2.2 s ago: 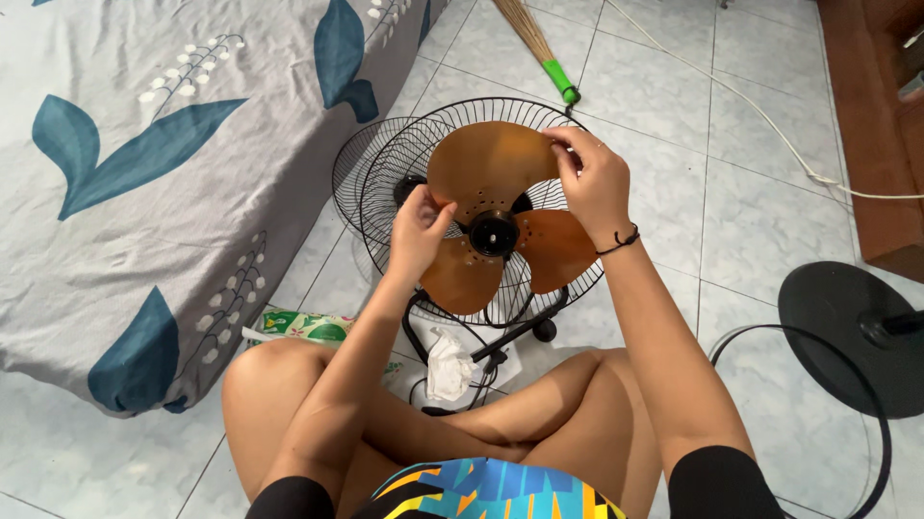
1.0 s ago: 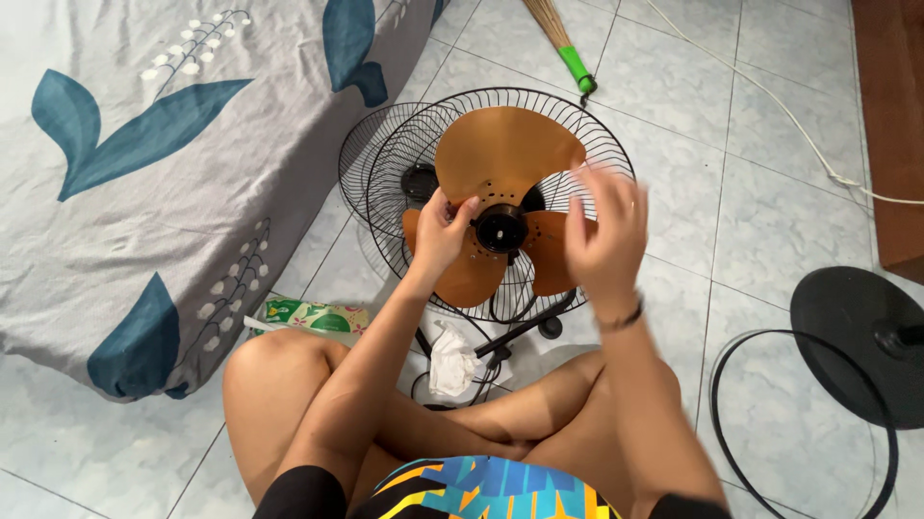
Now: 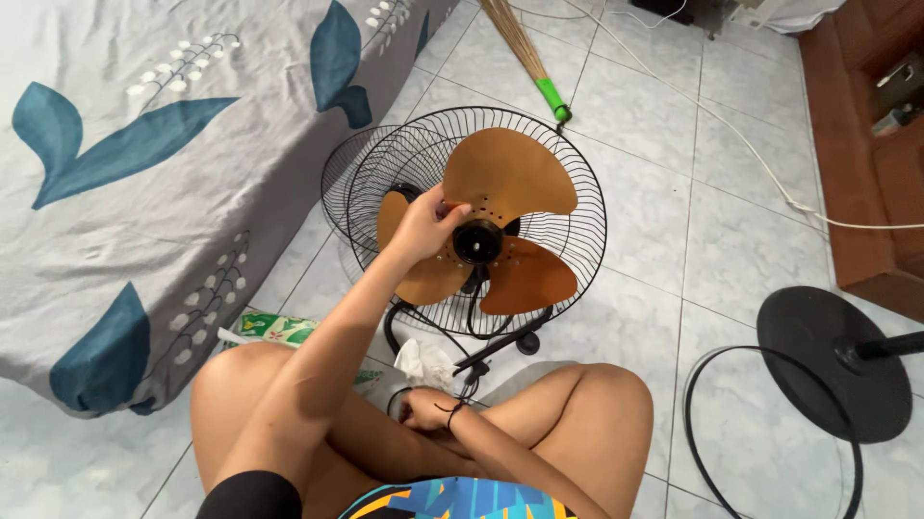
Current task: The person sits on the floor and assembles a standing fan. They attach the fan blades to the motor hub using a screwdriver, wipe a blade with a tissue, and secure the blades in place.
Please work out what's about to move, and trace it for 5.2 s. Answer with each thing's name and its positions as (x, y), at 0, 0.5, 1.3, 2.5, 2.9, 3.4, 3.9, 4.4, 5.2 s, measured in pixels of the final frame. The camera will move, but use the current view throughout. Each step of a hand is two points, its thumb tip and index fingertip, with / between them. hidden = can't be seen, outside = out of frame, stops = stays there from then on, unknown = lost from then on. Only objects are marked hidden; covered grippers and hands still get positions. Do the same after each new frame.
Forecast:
black fan with wire guard and orange blades: (476, 241) (477, 235) (465, 244) (477, 242) (480, 248) (483, 250) (482, 246) (445, 211) (469, 242)
orange fan blade: (505, 172) (510, 182) (493, 207) (502, 176) (510, 183) (509, 190) (500, 181) (462, 141) (482, 173)
black-handled screwdriver: (403, 411) (463, 350) (564, 212) hidden hidden (617, 298) (555, 311) (556, 308) (570, 311)
left hand: (468, 207)/(469, 189) (467, 210)/(468, 191) (448, 238)/(440, 200) (465, 216)/(449, 197) (475, 214)/(473, 208) (477, 215)/(472, 210) (472, 210)/(465, 205) (436, 169)/(427, 167) (456, 203)/(448, 199)
right hand: (401, 428)/(400, 419) (459, 367)/(457, 354) (545, 221)/(559, 197) (509, 240)/(496, 218) (510, 252)/(497, 225) (592, 295)/(595, 293) (544, 324)/(541, 316) (537, 311)/(535, 304) (552, 319)/(552, 316)

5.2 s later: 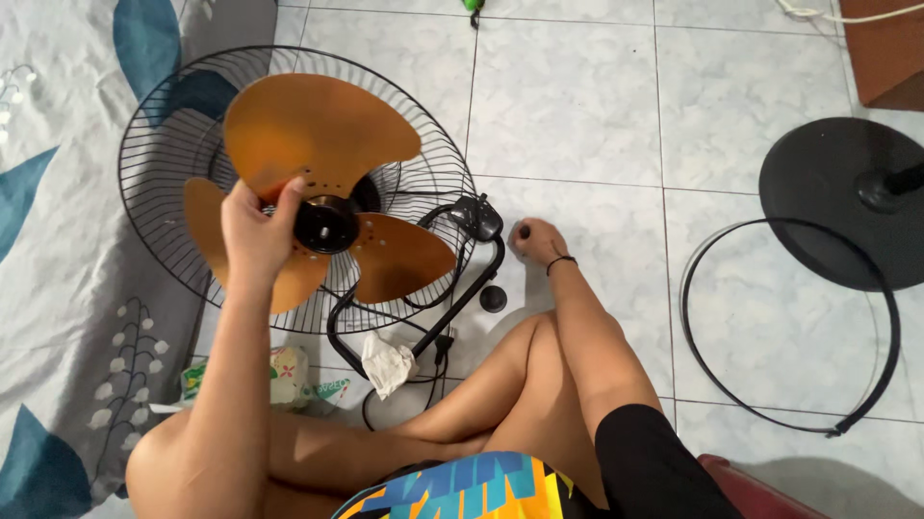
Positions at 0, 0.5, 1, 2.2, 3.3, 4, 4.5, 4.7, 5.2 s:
black fan with wire guard and orange blades: (326, 225) (336, 229) (333, 226) (340, 226) (338, 229) (341, 229) (355, 228) stops
orange fan blade: (316, 130) (329, 138) (324, 129) (331, 127) (330, 130) (335, 130) (355, 131) stops
black-handled screwdriver: (524, 231) (574, 199) (385, 193) (348, 179) (337, 192) (343, 192) (349, 188) (351, 185) (359, 193)
small metal screw: hidden hidden (341, 193) (317, 176) (311, 186) (314, 185) (320, 195) stops
left hand: (298, 181)/(291, 177) (310, 192)/(305, 181) (305, 186)/(303, 174) (316, 185)/(308, 174) (313, 188)/(309, 178) (317, 189)/(309, 185) (332, 191)/(319, 191) (335, 193)/(311, 179) (333, 196)/(322, 186)
right hand: (516, 240)/(515, 237) (555, 184)/(553, 183) (352, 191)/(351, 186) (323, 176)/(331, 171) (315, 189)/(325, 179) (320, 189)/(332, 185) (322, 192)/(339, 184) (322, 193)/(340, 184) (333, 194)/(342, 189)

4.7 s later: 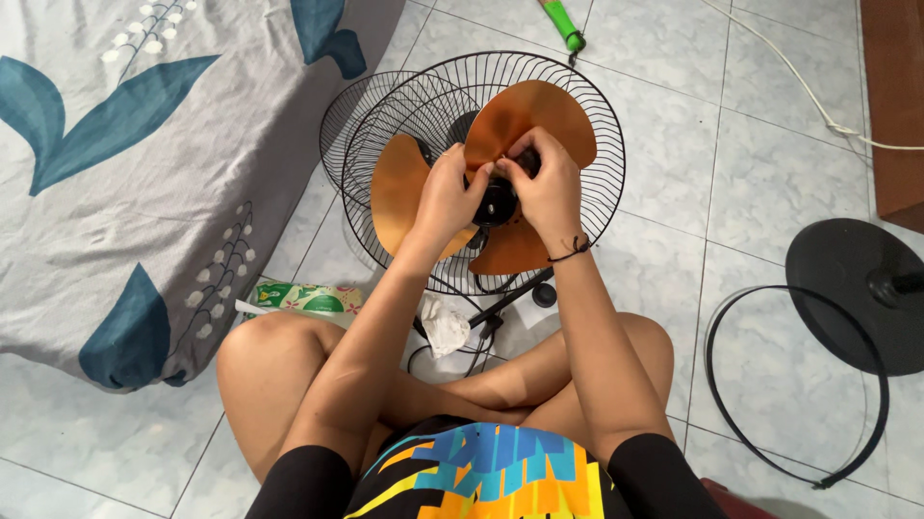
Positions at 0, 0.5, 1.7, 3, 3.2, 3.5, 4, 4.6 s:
black-handled screwdriver: (527, 161) (530, 170) (531, 172) (529, 175) (531, 174) (531, 174) (532, 174) (567, 200)
left hand: (488, 166)/(467, 148) (490, 167)/(479, 156) stops
right hand: (499, 161)/(517, 158) (507, 165)/(516, 163) (508, 165)/(518, 164) (508, 167)/(518, 164) (509, 164)/(521, 165) (509, 163)/(529, 164) (507, 164)/(524, 166) (572, 210)/(575, 196)

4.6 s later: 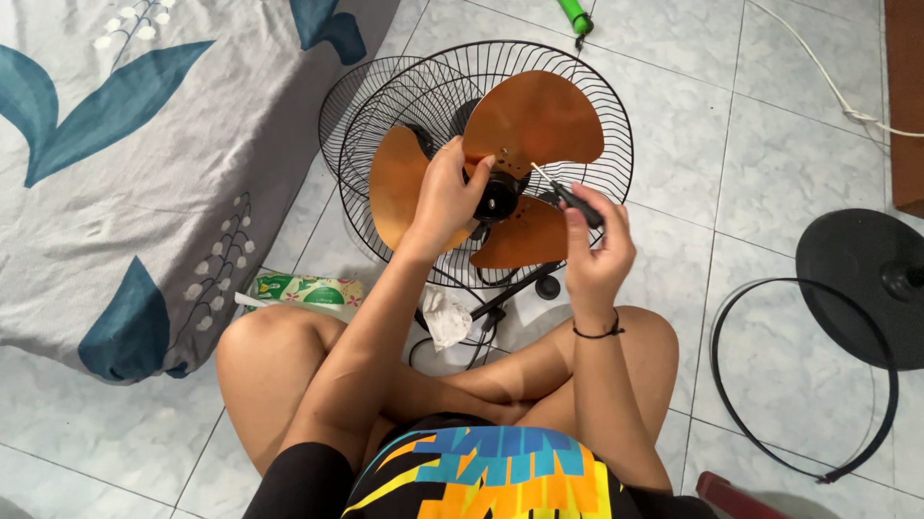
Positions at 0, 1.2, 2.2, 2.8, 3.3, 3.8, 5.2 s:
orange fan blade: (536, 120) (536, 120) (535, 121) (543, 121) (555, 129) (557, 143) (560, 144)
black-handled screwdriver: (569, 198) (522, 200) (521, 180) (546, 184) (550, 185) (542, 190) (545, 193)
small metal screw: (504, 151) (505, 150) (502, 145) (511, 147) (523, 147) (524, 156) (527, 159)
left hand: (490, 159)/(482, 151) (489, 160)/(485, 152) (488, 156)/(482, 145) (494, 152)/(486, 144) (508, 152)/(487, 147) (509, 159)/(499, 149) (512, 164)/(498, 155)
right hand: (573, 208)/(577, 194) (518, 209)/(530, 206) (518, 179)/(534, 184) (541, 175)/(554, 177) (560, 181)/(561, 191) (541, 200)/(556, 195) (542, 194)/(556, 191)

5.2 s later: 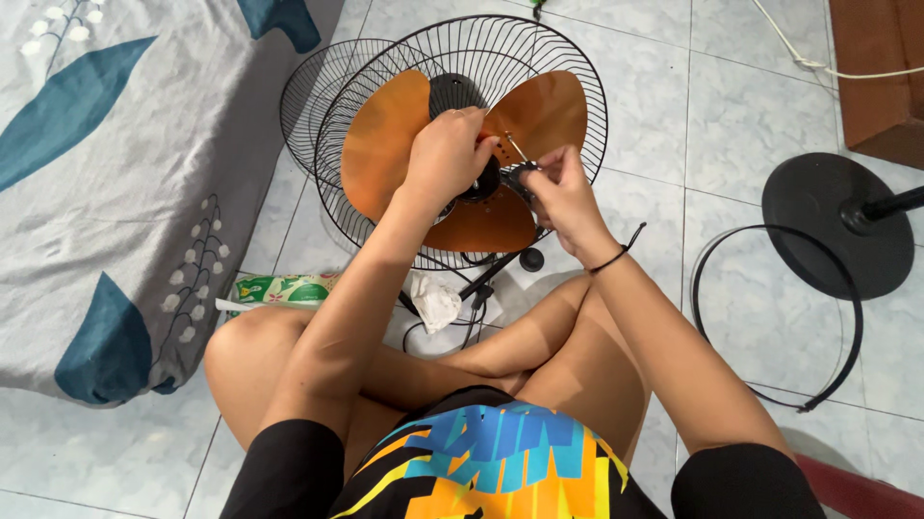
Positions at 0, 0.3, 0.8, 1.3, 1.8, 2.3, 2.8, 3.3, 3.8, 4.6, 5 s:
black-handled screwdriver: (530, 166) (533, 163) (530, 169) (541, 160) (538, 156) (530, 165) (531, 162) (536, 173) (533, 165) (534, 165) (545, 183)
left hand: (493, 140)/(478, 133) (490, 138)/(477, 134) (490, 136)/(482, 116) (490, 138)/(481, 113) (495, 139)/(487, 120) (496, 144)/(479, 124) (492, 147)/(483, 113) (493, 149)/(485, 113) (492, 148)/(485, 115) (494, 147)/(488, 115) (502, 154)/(500, 121)
right hand: (527, 167)/(541, 163) (533, 169)/(543, 167) (532, 157)/(525, 165) (537, 157)/(549, 150) (536, 150)/(543, 142) (531, 176)/(538, 167) (531, 167)/(540, 162) (539, 176)/(540, 170) (534, 170)/(548, 172) (533, 170)/(544, 167) (549, 172)/(549, 179)

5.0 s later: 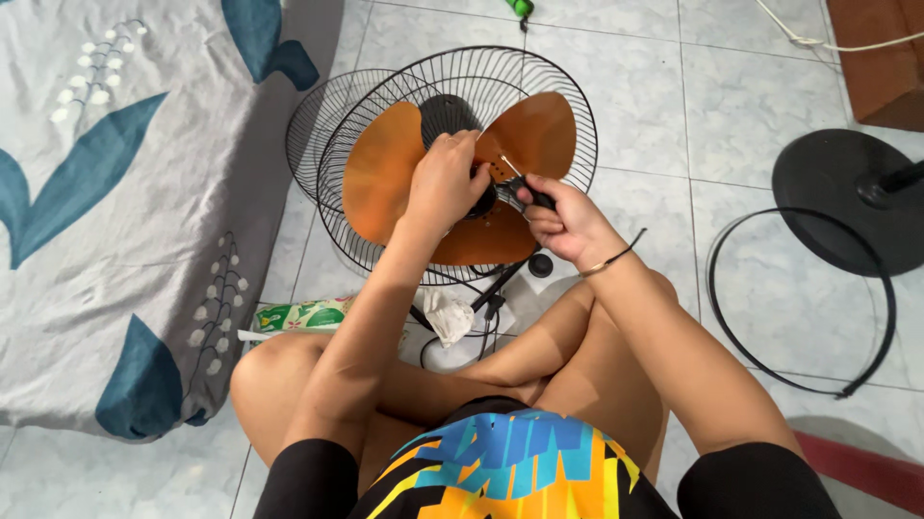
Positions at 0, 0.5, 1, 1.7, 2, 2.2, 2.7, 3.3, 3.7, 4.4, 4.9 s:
black fan with wire guard and orange blades: (475, 195) (475, 189) (478, 190) (477, 192) (485, 192) (483, 194) (484, 191) (468, 193) (457, 206) (449, 195) (454, 193)
orange fan blade: (530, 136) (526, 127) (526, 123) (528, 131) (537, 132) (535, 134) (527, 122) (476, 110) (472, 126) (383, 136) (395, 131)
black-handled screwdriver: (531, 190) (538, 175) (524, 176) (526, 189) (530, 180) (529, 185) (523, 199) (626, 218) (571, 237) (561, 229) (570, 226)
left hand: (484, 167)/(478, 136) (485, 156)/(470, 132) (485, 151)/(466, 154) (487, 154)/(467, 154) (494, 157)/(484, 147) (493, 158)/(486, 146) (485, 152)/(468, 153) (433, 153)/(420, 132) (450, 162)/(445, 157) (409, 182)/(406, 168) (417, 175)/(411, 164)
right hand: (534, 179)/(535, 186) (534, 180)/(543, 169) (519, 176)/(527, 172) (522, 191)/(537, 179) (528, 182)/(542, 185) (537, 177)/(546, 185) (531, 186)/(509, 189) (617, 216)/(609, 222) (564, 243)/(564, 235) (563, 237)/(565, 233) (567, 232)/(570, 231)

